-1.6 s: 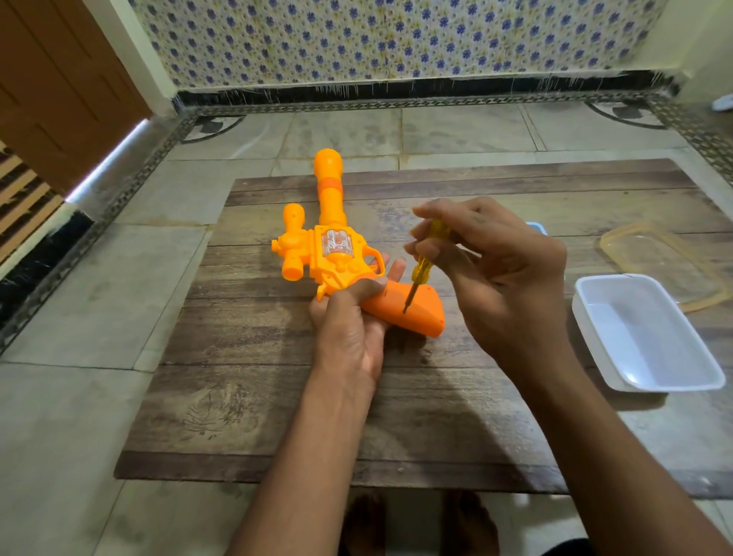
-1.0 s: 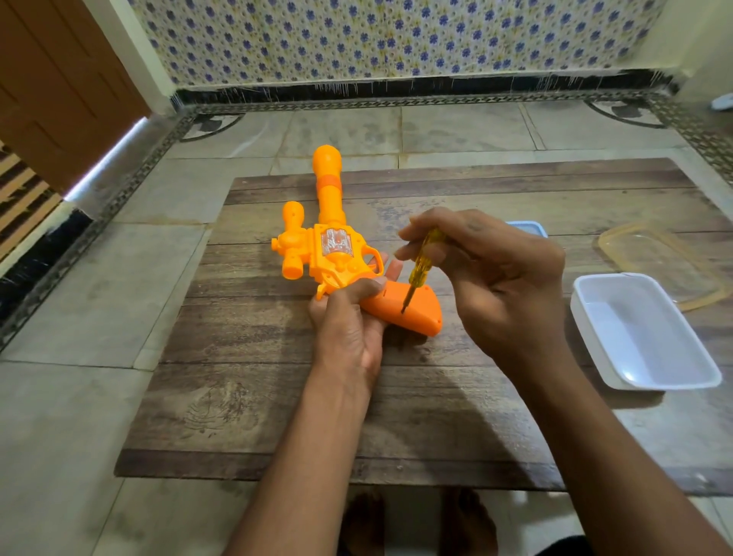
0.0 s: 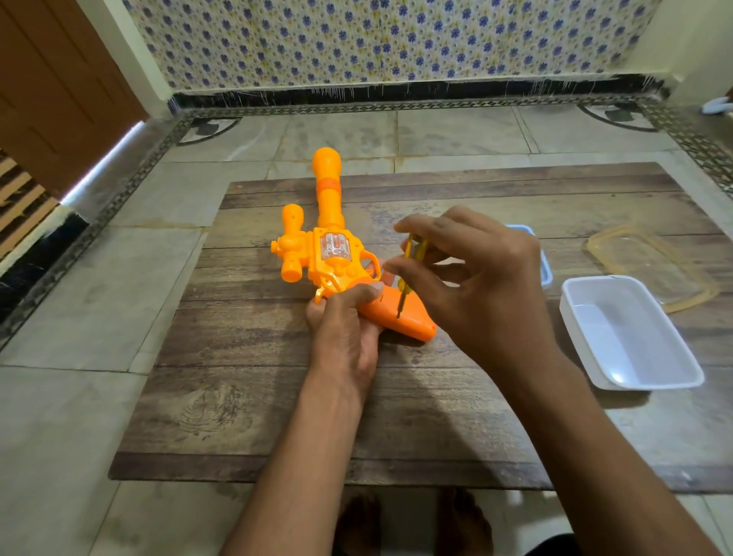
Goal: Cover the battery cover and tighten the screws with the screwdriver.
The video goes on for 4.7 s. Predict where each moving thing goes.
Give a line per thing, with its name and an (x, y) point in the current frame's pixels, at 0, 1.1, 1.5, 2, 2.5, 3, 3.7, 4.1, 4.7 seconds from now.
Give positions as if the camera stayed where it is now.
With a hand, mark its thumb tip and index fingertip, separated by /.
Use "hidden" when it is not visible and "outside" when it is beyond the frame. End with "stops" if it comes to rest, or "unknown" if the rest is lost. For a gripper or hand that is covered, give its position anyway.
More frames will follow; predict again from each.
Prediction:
right hand: (396, 254)/(406, 225) (423, 257)/(402, 240) (407, 259)/(409, 257) (407, 251)/(426, 239) (408, 247)/(413, 235) (415, 245)/(408, 213) (422, 257)/(405, 222) (424, 249)/(415, 211) (415, 254)/(421, 207)

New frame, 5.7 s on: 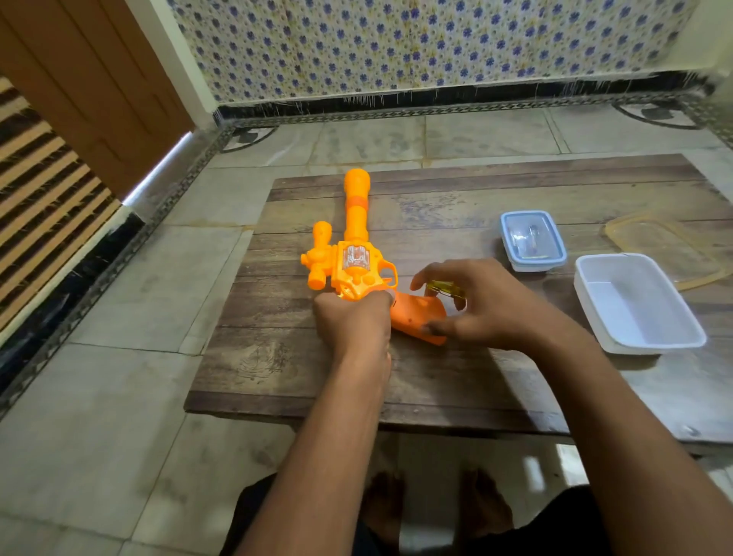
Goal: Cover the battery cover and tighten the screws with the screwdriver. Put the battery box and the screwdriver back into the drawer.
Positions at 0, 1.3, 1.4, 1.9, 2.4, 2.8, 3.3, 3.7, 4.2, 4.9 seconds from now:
yellow screwdriver: (449, 289) (468, 254) (466, 254) (479, 278) stops
translucent yellowish lid: (668, 249) (668, 249) (668, 249) (668, 249) (668, 249) (667, 249) (694, 174) (580, 205) (623, 274) (624, 299)
left hand: (391, 292)/(365, 280) (430, 279)/(430, 259) (431, 280)/(430, 258) (475, 261)/(471, 245) (673, 317)/(634, 268) (661, 350)/(628, 289) (634, 276)/(619, 249) (549, 214)/(514, 182) (592, 275)/(566, 232) (610, 283)/(600, 268)
right hand: (427, 326)/(411, 287) (468, 261)/(475, 259) (466, 261)/(474, 259) (524, 225)/(527, 223) (711, 269)/(685, 248) (688, 292)/(683, 286) outside (638, 236)/(651, 232) (650, 221)/(655, 231) (665, 266)/(661, 277)

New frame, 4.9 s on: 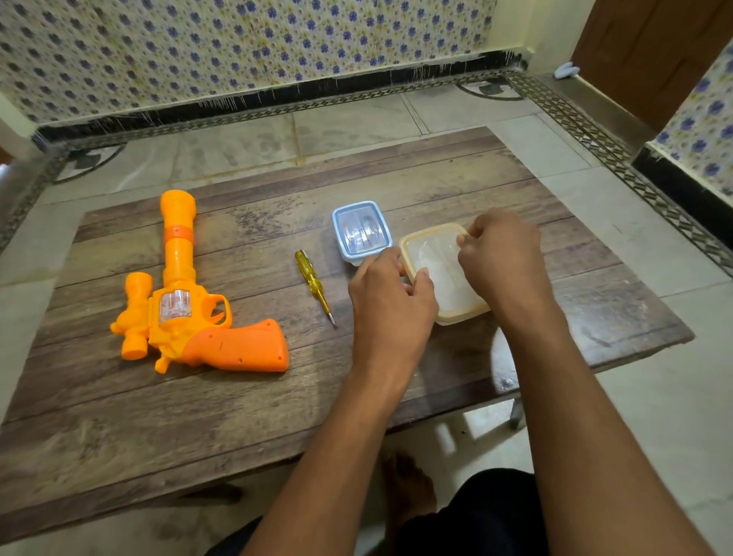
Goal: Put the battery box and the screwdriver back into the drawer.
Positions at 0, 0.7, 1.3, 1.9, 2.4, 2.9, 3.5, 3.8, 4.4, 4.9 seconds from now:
yellow screwdriver: (315, 287) (315, 287) (315, 287) (315, 287) (315, 287) (314, 281) (312, 271) (272, 232) (190, 215) (39, 34)
white plastic container: (447, 281) (447, 281) (447, 281) (447, 281) (441, 284) (439, 285) (359, 239) (329, 242) (246, 214) outside
translucent yellowish lid: (444, 273) (442, 280) (445, 283) (444, 284) (440, 280) (439, 280) (361, 235) (333, 238) (256, 218) (141, 45)
small blue-lidded battery box: (362, 232) (362, 232) (362, 232) (362, 232) (362, 232) (362, 232) (357, 232) (354, 232) (349, 233) (278, 28)
left hand: (420, 264)/(412, 251) (462, 322)/(429, 273) (469, 326)/(424, 265) (470, 329)/(423, 263) (456, 312)/(410, 246) (312, 279)/(293, 266) (296, 201)/(349, 219) (285, 207)/(306, 247) (207, 192)/(204, 213) (81, 18)/(47, 52)
right hand: (469, 235)/(471, 245) (449, 300)/(448, 241) (454, 306)/(454, 266) (450, 303)/(454, 227) (445, 266)/(458, 268) (451, 255)/(466, 261) (387, 210)/(399, 222) (366, 201)/(374, 224) (345, 224)/(378, 235) (297, 21)/(320, 30)

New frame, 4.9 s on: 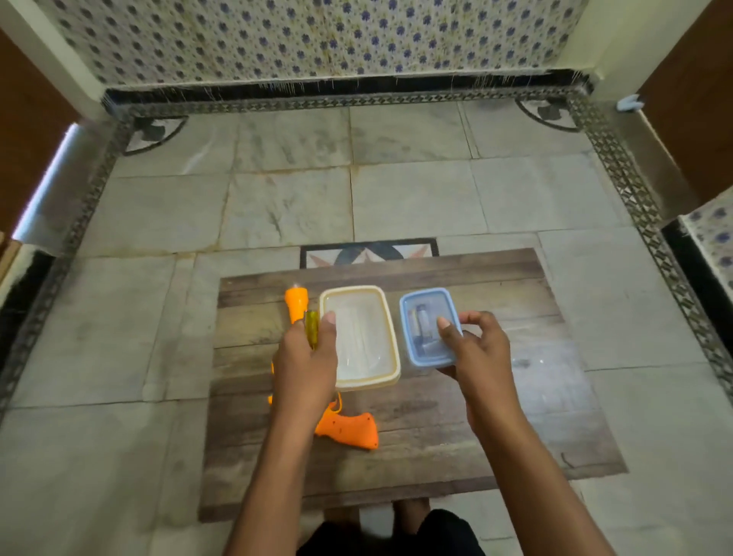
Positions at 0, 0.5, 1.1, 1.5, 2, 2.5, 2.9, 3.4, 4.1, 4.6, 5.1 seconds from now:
yellow screwdriver: (312, 330) outside outside hidden hidden hidden hidden hidden hidden hidden hidden
white plastic container: (360, 339) (94, 356) outside hidden hidden hidden hidden hidden hidden hidden hidden
translucent yellowish lid: (360, 336) (108, 350) outside hidden hidden hidden hidden hidden hidden hidden hidden
small blue-lidded battery box: (431, 328) (256, 211) outside hidden hidden hidden hidden hidden hidden hidden hidden
left hand: (327, 311)/(320, 349) outside/(56, 370) unknown
right hand: (440, 319)/(451, 321) (275, 187)/(284, 180) outside unknown

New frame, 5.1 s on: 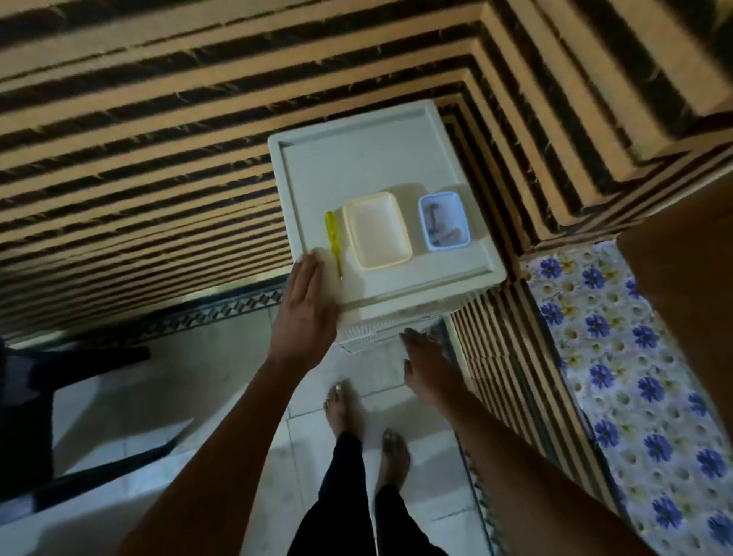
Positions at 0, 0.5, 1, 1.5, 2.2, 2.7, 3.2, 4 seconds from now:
white plastic container: (377, 233) (377, 233) (377, 233) (377, 233) (377, 233) (396, 238) (428, 389) (399, 323)
translucent yellowish lid: (377, 230) (377, 230) (377, 230) (377, 230) (377, 230) (396, 236) (430, 389) (401, 323)
small blue-lidded battery box: (443, 220) (443, 220) (443, 220) (443, 220) (443, 220) (441, 224) (477, 356) (434, 311)
ribbed white drawer door with orange handle: (395, 324) (401, 314) (419, 357) (412, 324) (397, 317) stops
left hand: (336, 297)/(316, 261) (336, 298)/(317, 259) (342, 314)/(319, 258) (340, 319)/(320, 259) (382, 282)/(362, 202) (396, 287)/(379, 196) (439, 447)/(412, 344) (403, 349)/(385, 299)
right hand: (408, 359)/(404, 329) (405, 360)/(398, 326) (448, 432)/(431, 406) (438, 358)/(420, 350) (449, 249)/(464, 240) (445, 227)/(465, 230) (492, 361)/(500, 368) (435, 317)/(442, 320)

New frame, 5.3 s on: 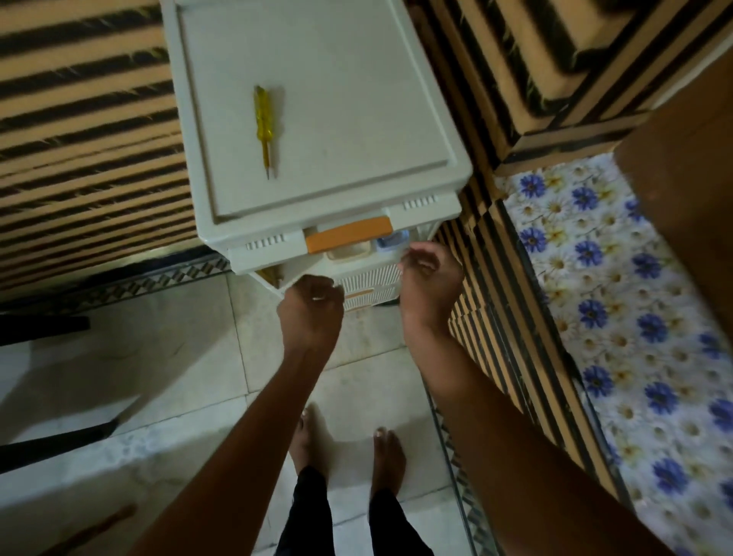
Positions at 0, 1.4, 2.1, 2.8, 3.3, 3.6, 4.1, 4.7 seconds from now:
yellow screwdriver: (265, 130) (325, 298) hidden hidden hidden hidden hidden hidden
ribbed white drawer door with orange handle: (346, 232) (346, 232) (346, 232) (346, 232) (341, 233) (345, 241) (345, 289) (349, 296)
left hand: (338, 286)/(335, 284) (321, 306)/(320, 310) (308, 229)/(300, 233) (320, 303)/(317, 292) (323, 230)/(323, 235) (330, 246)/(318, 248) (346, 346)/(335, 346) (324, 363)/(325, 375)
right hand: (405, 258)/(406, 247) (374, 181)/(379, 161) (373, 190)/(376, 162) (375, 197)/(377, 172) (377, 197)/(373, 174) (378, 200)/(373, 174) (374, 214)/(374, 180) (406, 263)/(450, 197)

